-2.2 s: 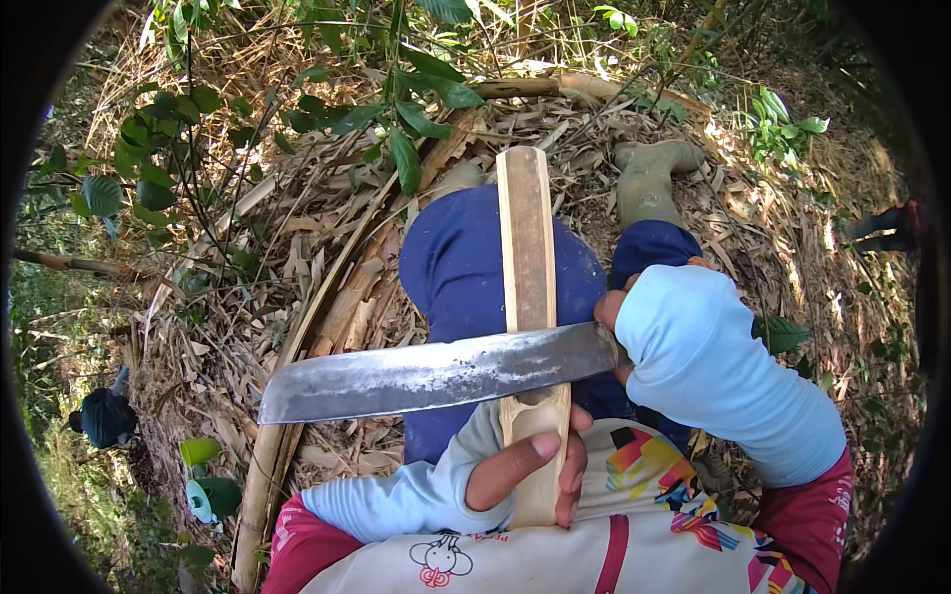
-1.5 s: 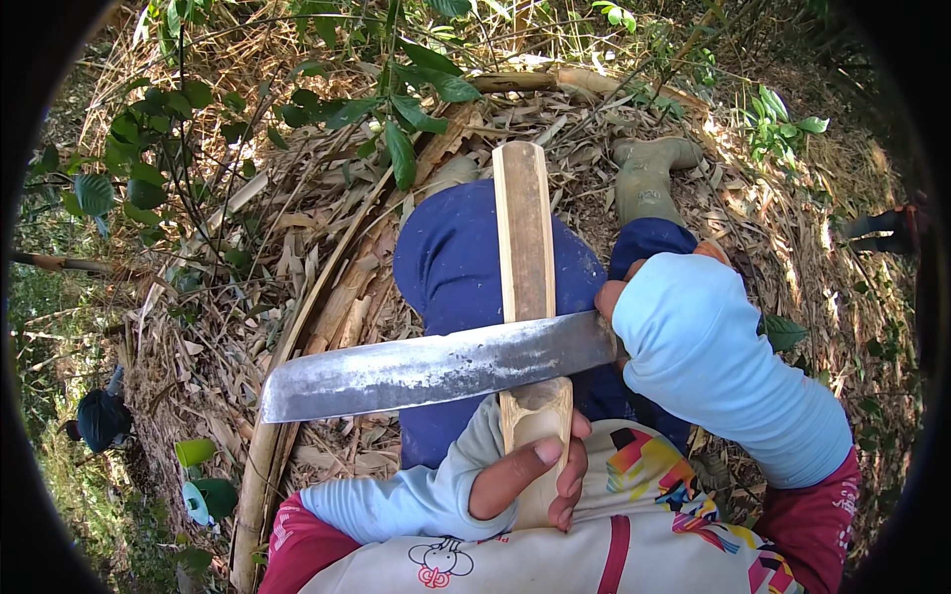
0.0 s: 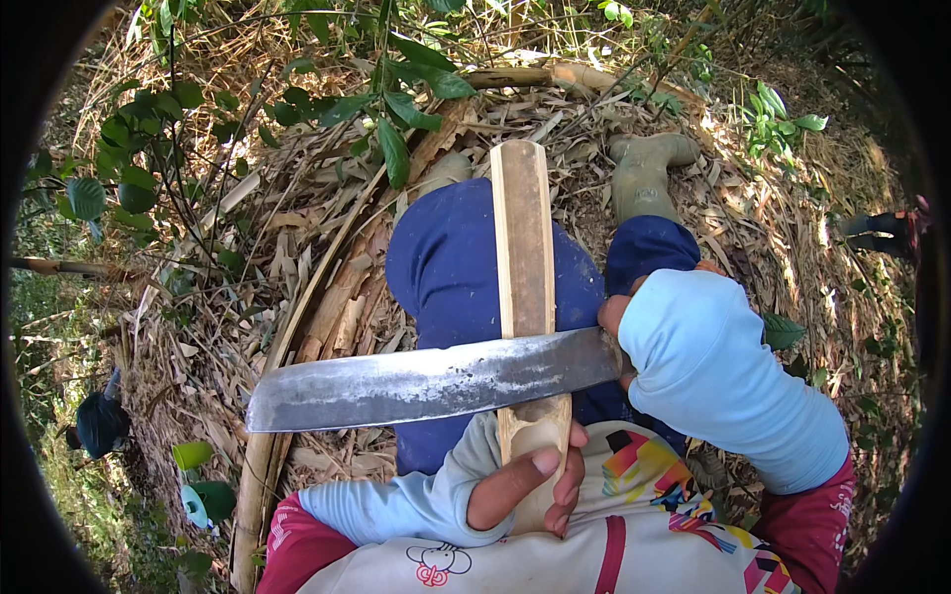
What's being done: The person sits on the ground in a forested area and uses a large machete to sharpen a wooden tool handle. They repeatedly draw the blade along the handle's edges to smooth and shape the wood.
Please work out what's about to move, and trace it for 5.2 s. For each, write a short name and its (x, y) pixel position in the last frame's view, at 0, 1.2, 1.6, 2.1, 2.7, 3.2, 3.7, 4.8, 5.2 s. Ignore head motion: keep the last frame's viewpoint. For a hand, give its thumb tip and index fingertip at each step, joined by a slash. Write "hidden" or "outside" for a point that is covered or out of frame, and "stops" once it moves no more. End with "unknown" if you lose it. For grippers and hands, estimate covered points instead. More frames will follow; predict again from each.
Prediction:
large steel machete: (470, 376) (485, 370) (482, 348) (485, 343) (486, 277) (487, 259) (488, 236) (499, 341) (496, 300)
right hand: (625, 375)/(622, 334) (634, 357)/(633, 320) (639, 328)/(637, 300) (639, 328)/(644, 287) (649, 285)/(642, 245) (654, 263)/(657, 236) (658, 238)/(649, 198) (648, 336)/(642, 292) (651, 297)/(635, 250)

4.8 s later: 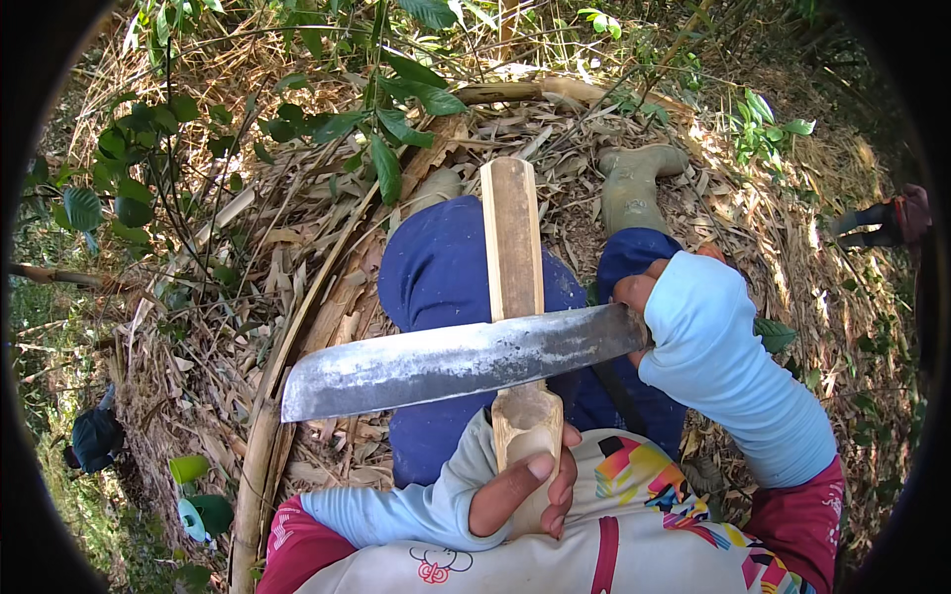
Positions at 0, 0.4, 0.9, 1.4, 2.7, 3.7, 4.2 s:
large steel machete: (493, 355) (490, 315) (491, 329) (487, 312) (486, 304) (489, 266) (487, 247)
right hand: (638, 347)/(631, 305) (640, 310)/(624, 265) (648, 324)/(627, 277) (630, 295)/(623, 263) (633, 300)/(622, 260) (625, 257)/(630, 238) (634, 249)/(621, 208)

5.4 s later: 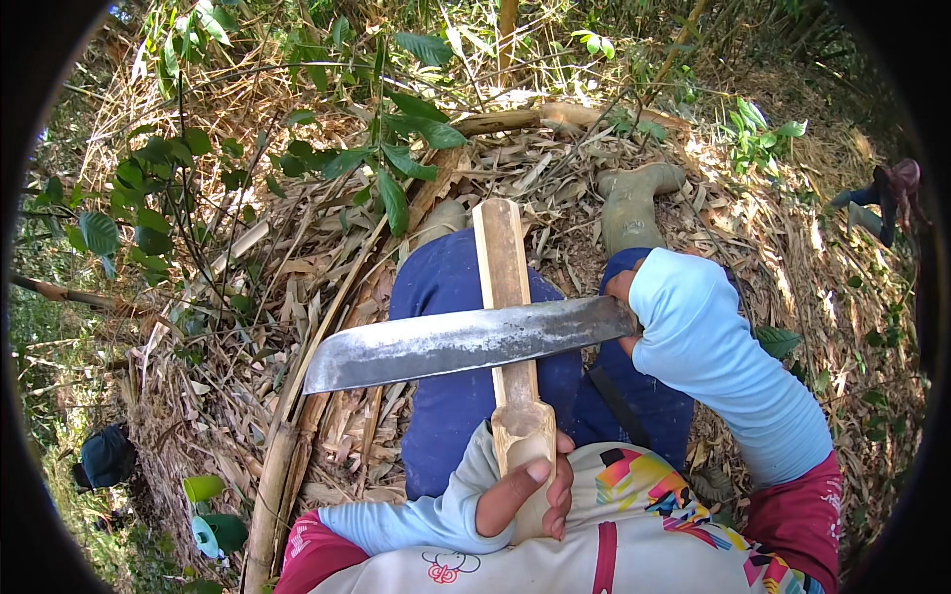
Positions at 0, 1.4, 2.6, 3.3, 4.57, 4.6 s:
large steel machete: (498, 336) (575, 152) (512, 397) (505, 365) (505, 294) (506, 299)
left hand: (546, 464)/(564, 439) (546, 466)/(566, 438) (545, 461)/(571, 427) (554, 455)/(568, 403) (553, 455)/(568, 411) (553, 456)/(568, 411)
right hand: (626, 329)/(621, 296) (627, 269)/(635, 249) (628, 399)/(615, 369) (637, 370)/(623, 331) (641, 313)/(628, 271) (644, 317)/(630, 275)

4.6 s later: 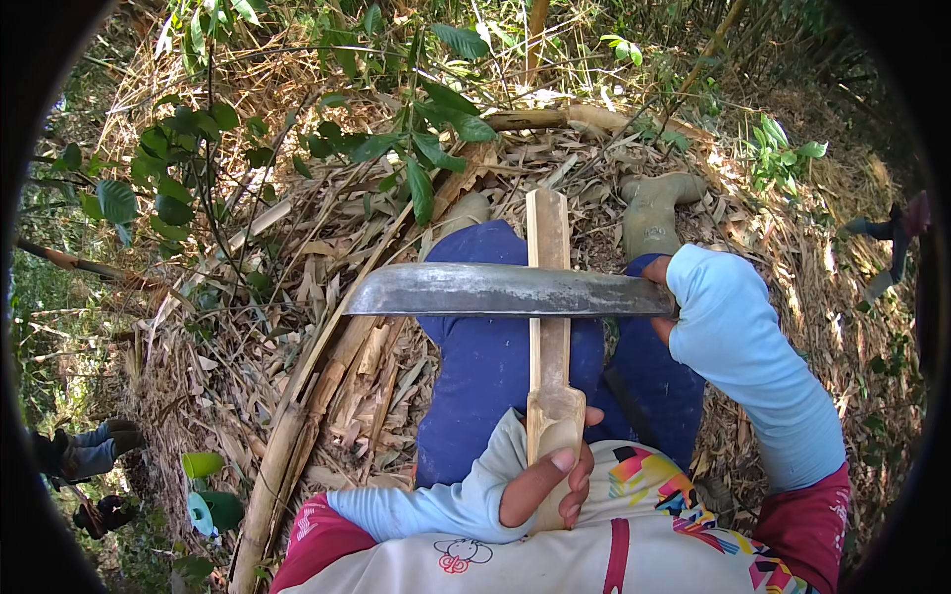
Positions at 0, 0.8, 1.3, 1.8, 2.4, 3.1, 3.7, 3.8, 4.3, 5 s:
large steel machete: (535, 291) (534, 266) (526, 237) (551, 170) (520, 246) (521, 232) (550, 124) (551, 106) (545, 46) (574, 213)
left hand: (576, 447)/(590, 405) (575, 448)/(591, 412) (574, 446)/(590, 411) (576, 451)/(593, 412) (574, 447)/(590, 414) (574, 444)/(589, 405) (575, 450)/(592, 412) (575, 450)/(592, 412) (570, 453)/(591, 412) (541, 450)/(588, 415)
right hand: (667, 319)/(656, 277) (655, 287)/(649, 249) (654, 257)/(656, 232) (659, 255)/(658, 223) (643, 268)/(645, 241) (649, 248)/(645, 219) (645, 231)/(649, 212) (618, 231)/(627, 210) (535, 166)/(547, 156) (651, 310)/(669, 275)

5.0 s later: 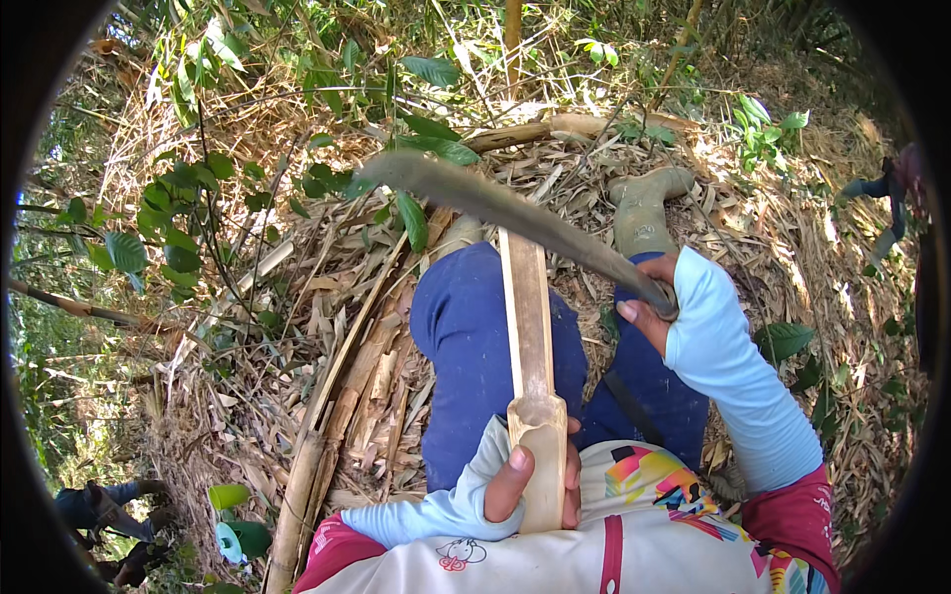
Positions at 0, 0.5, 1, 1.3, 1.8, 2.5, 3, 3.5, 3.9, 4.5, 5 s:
large steel machete: (542, 227) (516, 406) (509, 408) (506, 400) (501, 362) (500, 299) (500, 191) (541, 234) (528, 398) (524, 406) (521, 372)
left hand: (522, 452)/(573, 418) (525, 450)/(574, 422) (523, 454)/(573, 419) (523, 451)/(571, 413) (520, 448)/(569, 414) (522, 448)/(567, 412) (523, 451)/(569, 413) (520, 451)/(569, 425) (510, 436)/(572, 430) stops
right hand: (628, 310)/(643, 273) (637, 395)/(628, 369) (631, 389)/(623, 365) (625, 376)/(618, 353) (626, 346)/(614, 319) (620, 301)/(612, 271) (621, 222)/(611, 194) (628, 322)/(634, 285) (647, 395)/(630, 369) (640, 392)/(630, 365) (637, 360)/(626, 329)

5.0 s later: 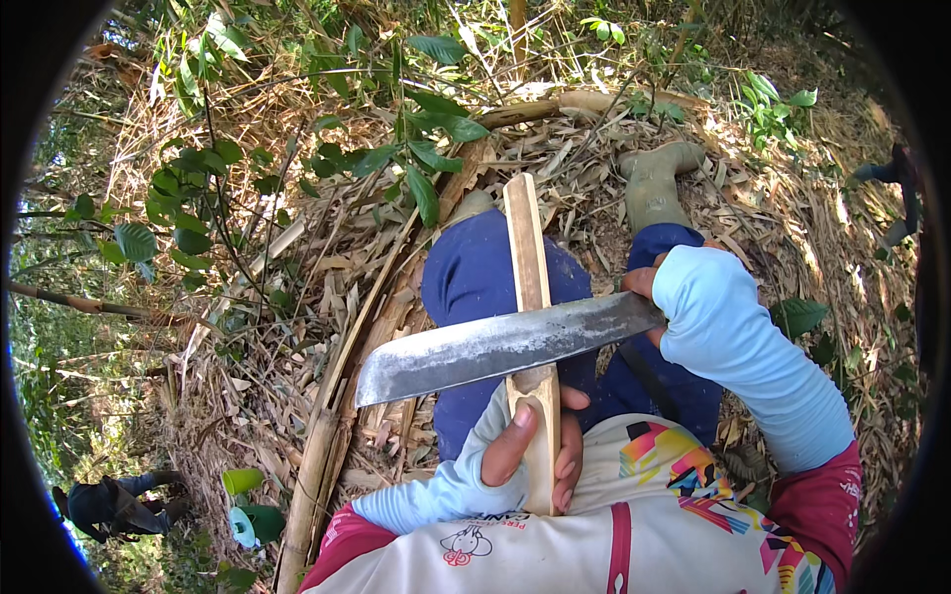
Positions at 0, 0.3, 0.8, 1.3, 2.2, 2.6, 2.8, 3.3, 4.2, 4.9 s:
large steel machete: (535, 337) (531, 294) (525, 247) (572, 130) (545, 374) (538, 368) (537, 363) (529, 251) (482, 436) (477, 424)
left hand: (519, 402)/(580, 396) (523, 402)/(580, 398) (518, 400)/(577, 398) (519, 408)/(577, 397) (574, 467)/(583, 396) (562, 474)/(573, 393) (562, 472)/(576, 397) (534, 499)/(563, 388) (565, 496)/(547, 471) (563, 490)/(562, 451)
right hand: (652, 324)/(640, 292) (649, 290)/(632, 255) (644, 248)/(628, 214) (633, 223)/(632, 192) (659, 372)/(648, 342) (652, 350)/(638, 321) (652, 340)/(640, 312) (630, 328)/(617, 273) (604, 394)/(590, 363) (587, 365)/(588, 351)

